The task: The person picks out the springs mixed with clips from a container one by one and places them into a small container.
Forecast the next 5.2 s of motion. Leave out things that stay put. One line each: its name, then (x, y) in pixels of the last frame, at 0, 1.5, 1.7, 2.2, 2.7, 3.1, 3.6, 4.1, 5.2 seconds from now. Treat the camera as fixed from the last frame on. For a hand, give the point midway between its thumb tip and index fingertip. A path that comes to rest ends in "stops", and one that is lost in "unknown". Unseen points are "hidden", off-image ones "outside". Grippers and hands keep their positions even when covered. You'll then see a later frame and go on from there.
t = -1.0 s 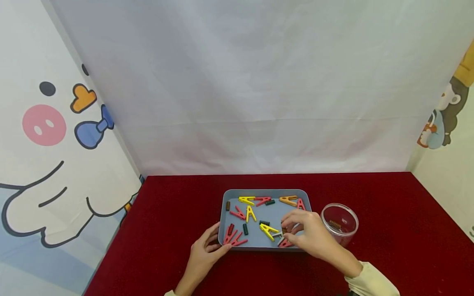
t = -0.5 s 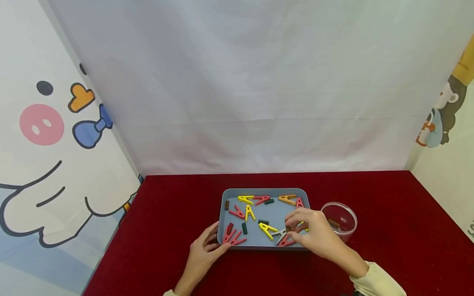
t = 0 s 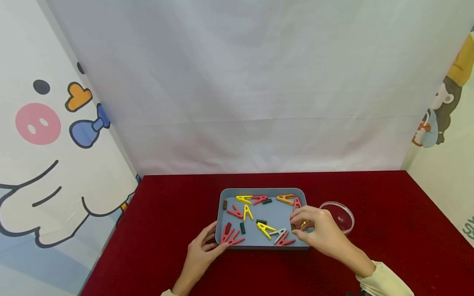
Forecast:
brown spring: (293, 227) (314, 224) (316, 223) (322, 222) (329, 221) (331, 220) hidden hidden hidden
right hand: (286, 224) (304, 221) (307, 220) (313, 219) (320, 217) (322, 216) (323, 214) (317, 212) (287, 210)

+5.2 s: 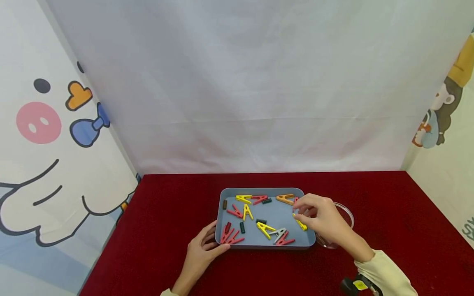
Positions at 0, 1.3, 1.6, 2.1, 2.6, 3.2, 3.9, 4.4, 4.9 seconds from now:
dark green spring: (261, 221) (261, 221) (261, 221) (261, 221) (260, 218) (265, 216) (268, 217) stops
right hand: (287, 210) (259, 212) (258, 213) (256, 214) (256, 214) (258, 213) (262, 214) stops

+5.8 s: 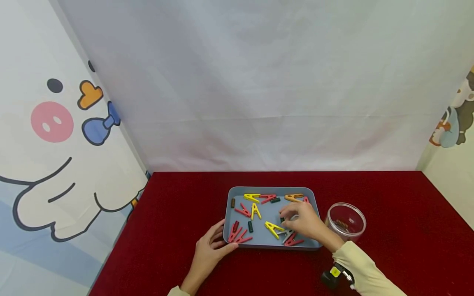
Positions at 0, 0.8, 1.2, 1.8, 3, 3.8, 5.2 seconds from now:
dark green spring: (282, 220) (286, 218) (287, 218) (290, 219) (299, 218) (305, 217) (323, 217)
right hand: (276, 216) (280, 216) (281, 217) (284, 219) (292, 219) (299, 219) (316, 218)

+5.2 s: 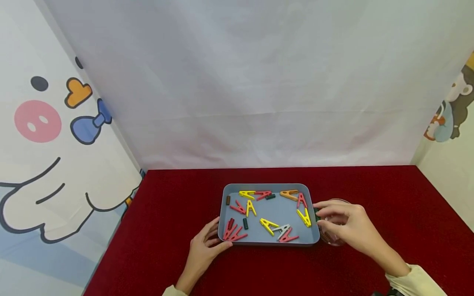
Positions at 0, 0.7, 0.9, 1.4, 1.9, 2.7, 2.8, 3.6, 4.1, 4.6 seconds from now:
dark green spring: (317, 215) (327, 212) (328, 212) (333, 214) (333, 215) (332, 214) hidden hidden hidden hidden
right hand: (310, 216) (319, 213) (320, 213) (323, 213) (324, 212) (324, 211) (324, 210) (313, 206) (303, 202) (294, 199)

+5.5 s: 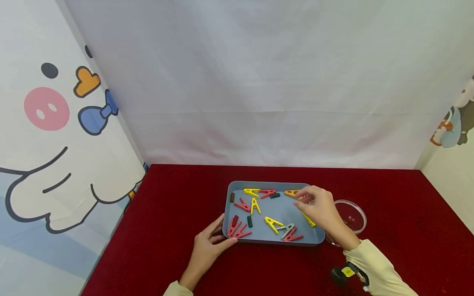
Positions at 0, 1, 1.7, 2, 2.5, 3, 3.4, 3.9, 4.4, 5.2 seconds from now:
right hand: (288, 198) (280, 196) (276, 193) (275, 192) stops

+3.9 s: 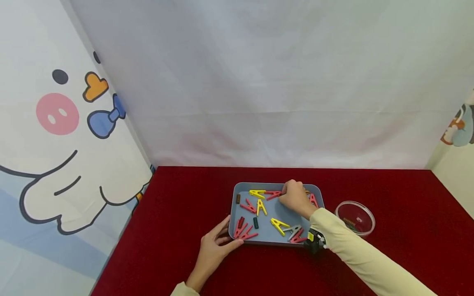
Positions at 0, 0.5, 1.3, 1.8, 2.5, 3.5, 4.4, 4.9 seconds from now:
dark green spring: (283, 196) (283, 196) (286, 198) (286, 199) (286, 199) (289, 204) (294, 207) (298, 209)
right hand: (278, 195) (278, 195) (277, 195) (278, 196) (277, 197) (281, 202) (285, 204) (288, 206)

